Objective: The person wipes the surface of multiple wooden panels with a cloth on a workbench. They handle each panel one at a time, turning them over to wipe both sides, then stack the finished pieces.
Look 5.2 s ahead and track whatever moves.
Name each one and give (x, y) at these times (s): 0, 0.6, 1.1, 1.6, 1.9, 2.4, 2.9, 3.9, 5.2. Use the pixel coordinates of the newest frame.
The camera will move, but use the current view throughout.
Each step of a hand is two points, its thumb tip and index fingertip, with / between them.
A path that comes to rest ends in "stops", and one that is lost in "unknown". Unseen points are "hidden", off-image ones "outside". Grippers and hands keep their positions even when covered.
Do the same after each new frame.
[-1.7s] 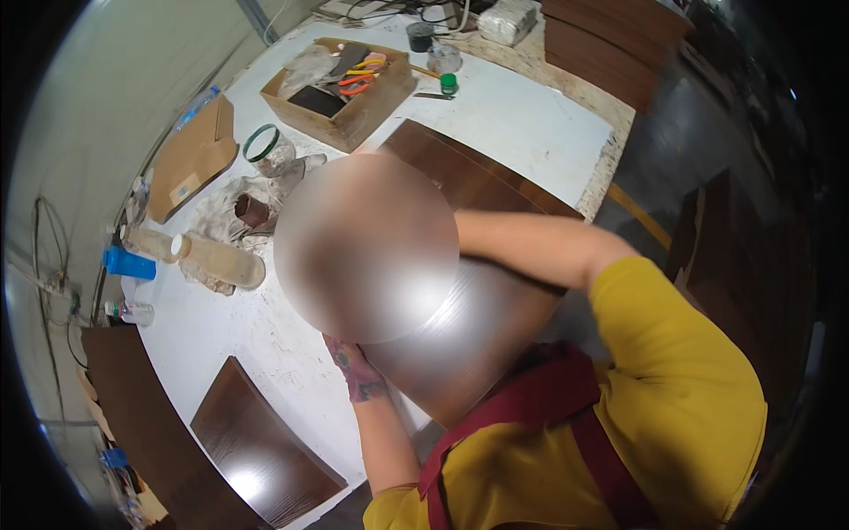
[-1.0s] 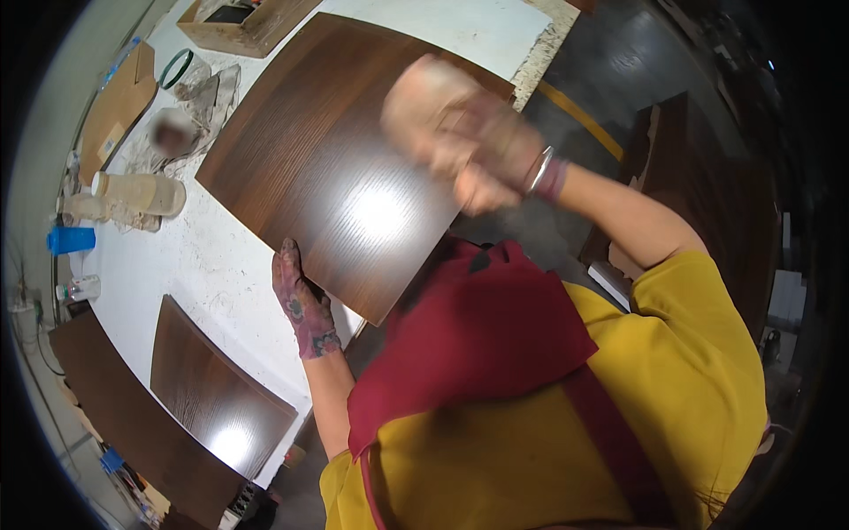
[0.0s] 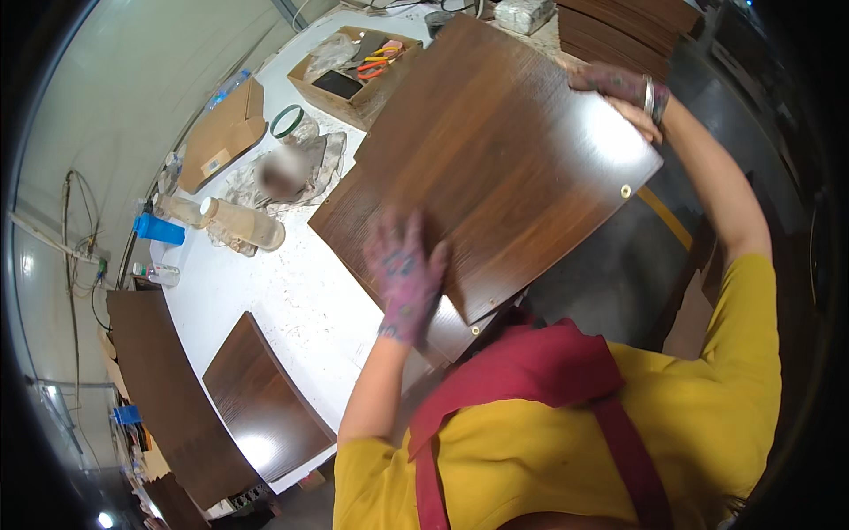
peach wiping cloth: (634, 117) (438, 136) (345, 226) (390, 123) (417, 185) (448, 156) (411, 277) (481, 245) (316, 340)
dark brown wooden panel: (497, 166) (436, 235) (432, 224) stops
dark brown wooden panel: (263, 400) (263, 400) (263, 400) (263, 400) (263, 400) (263, 400) (263, 400) (263, 400) (284, 406)
left hand: (439, 245)/(413, 211) (349, 250)/(319, 252) (360, 251)/(335, 243) (352, 244)/(331, 235) (348, 246)/(329, 237) (344, 241)/(328, 233) (343, 243)/(327, 235) (353, 244)/(334, 235) (304, 474)/(317, 467)
right hand: (569, 85)/(570, 99) (440, 142)/(435, 125) (374, 217)/(359, 202) (391, 129)/(389, 126) (445, 179)/(434, 160) (450, 191)/(439, 171) (438, 301)/(416, 283) (531, 268)/(492, 256) (300, 338)/(301, 332)

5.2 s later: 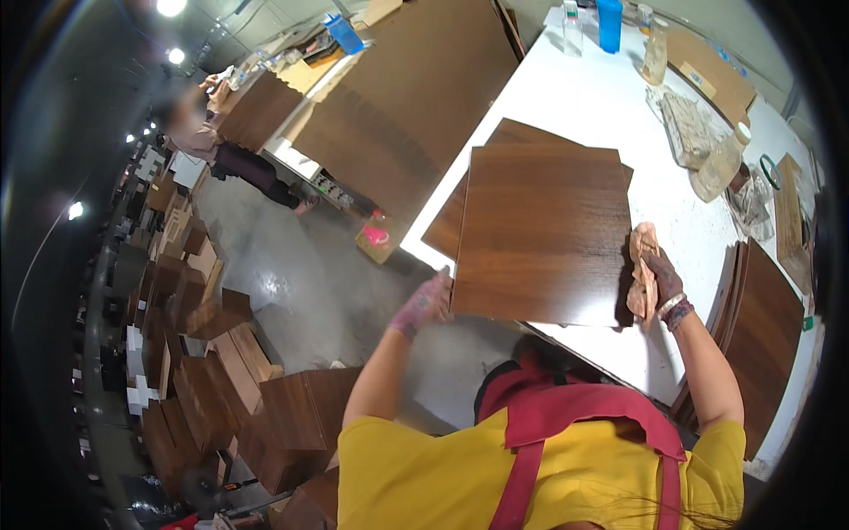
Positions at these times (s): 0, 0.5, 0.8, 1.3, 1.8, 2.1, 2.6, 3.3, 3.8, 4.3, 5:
peach wiping cloth: (643, 269) (701, 278) (779, 411) (763, 453) (703, 375) (743, 407) (711, 413) (748, 469) (779, 421) (787, 373) (778, 407)
dark brown wooden panel: (544, 236) (579, 254) (713, 319) (732, 365) (733, 371) (733, 358) stops
left hand: (451, 275)/(459, 284) (469, 332)/(468, 291) (616, 365)/(620, 344) (698, 379)/(693, 368) (717, 357)/(714, 351) (719, 318)/(715, 321) (725, 317)/(716, 315) (767, 375)/(782, 356) (760, 384)/(780, 363) (760, 390)/(778, 367) (766, 385)/(781, 368)
right hand: (646, 252)/(641, 247) (706, 254)/(691, 254) (762, 426)/(783, 402) unknown

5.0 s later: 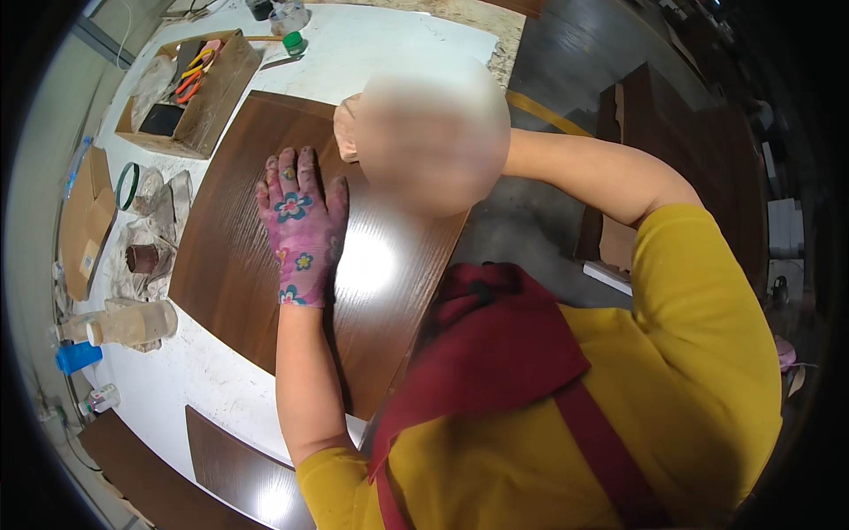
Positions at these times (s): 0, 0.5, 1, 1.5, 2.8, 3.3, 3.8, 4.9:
peach wiping cloth: (365, 130) (434, 153) (418, 230) (483, 182) (209, 356) (210, 361) outside (214, 286)
dark brown wooden panel: (318, 252) (318, 252) (318, 252) (318, 252) (318, 252) (318, 252) (388, 171) (330, 260)
left hand: (332, 179)/(305, 149) (327, 177)/(299, 148) (328, 176)/(298, 148) (291, 201)/(270, 169) (274, 386)/(275, 373) (272, 392)/(277, 382) (357, 188)/(210, 78) (425, 340)/(410, 297)
right hand: (406, 148)/(404, 141) (446, 167)/(433, 158) (437, 261)/(428, 242) (464, 137)/(464, 161) (212, 348)/(203, 339) (242, 372)/(215, 360) outside (226, 283)/(213, 279)

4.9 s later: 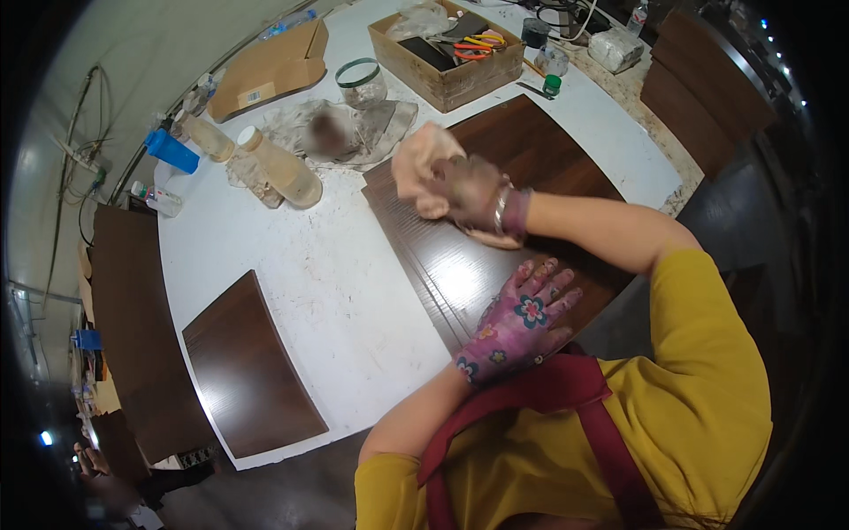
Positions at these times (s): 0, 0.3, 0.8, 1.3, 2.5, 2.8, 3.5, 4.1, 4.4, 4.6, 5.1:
peach wiping cloth: (430, 172) (427, 163) (519, 148) (484, 305) (515, 239) (512, 238) (453, 268) (561, 158) (556, 151) (443, 272) (612, 237)
left hand: (561, 328)/(574, 291) (567, 322)/(575, 281) (418, 158)/(409, 135) (433, 161)/(409, 135) (432, 157)/(411, 133) (432, 157)/(410, 132) (417, 166)/(401, 141) (418, 169)/(403, 142) (420, 166)/(407, 140) (413, 170)/(401, 143) (463, 128)/(444, 100)
right hand: (442, 178)/(433, 167) (443, 170)/(439, 156) (501, 187)/(494, 179) (511, 337)/(493, 323) (526, 266)/(522, 255) (520, 267)/(519, 253) (465, 262)/(466, 245) (550, 165)/(555, 164) (534, 181)/(534, 155) (460, 276)/(465, 253) (626, 256)/(622, 259)

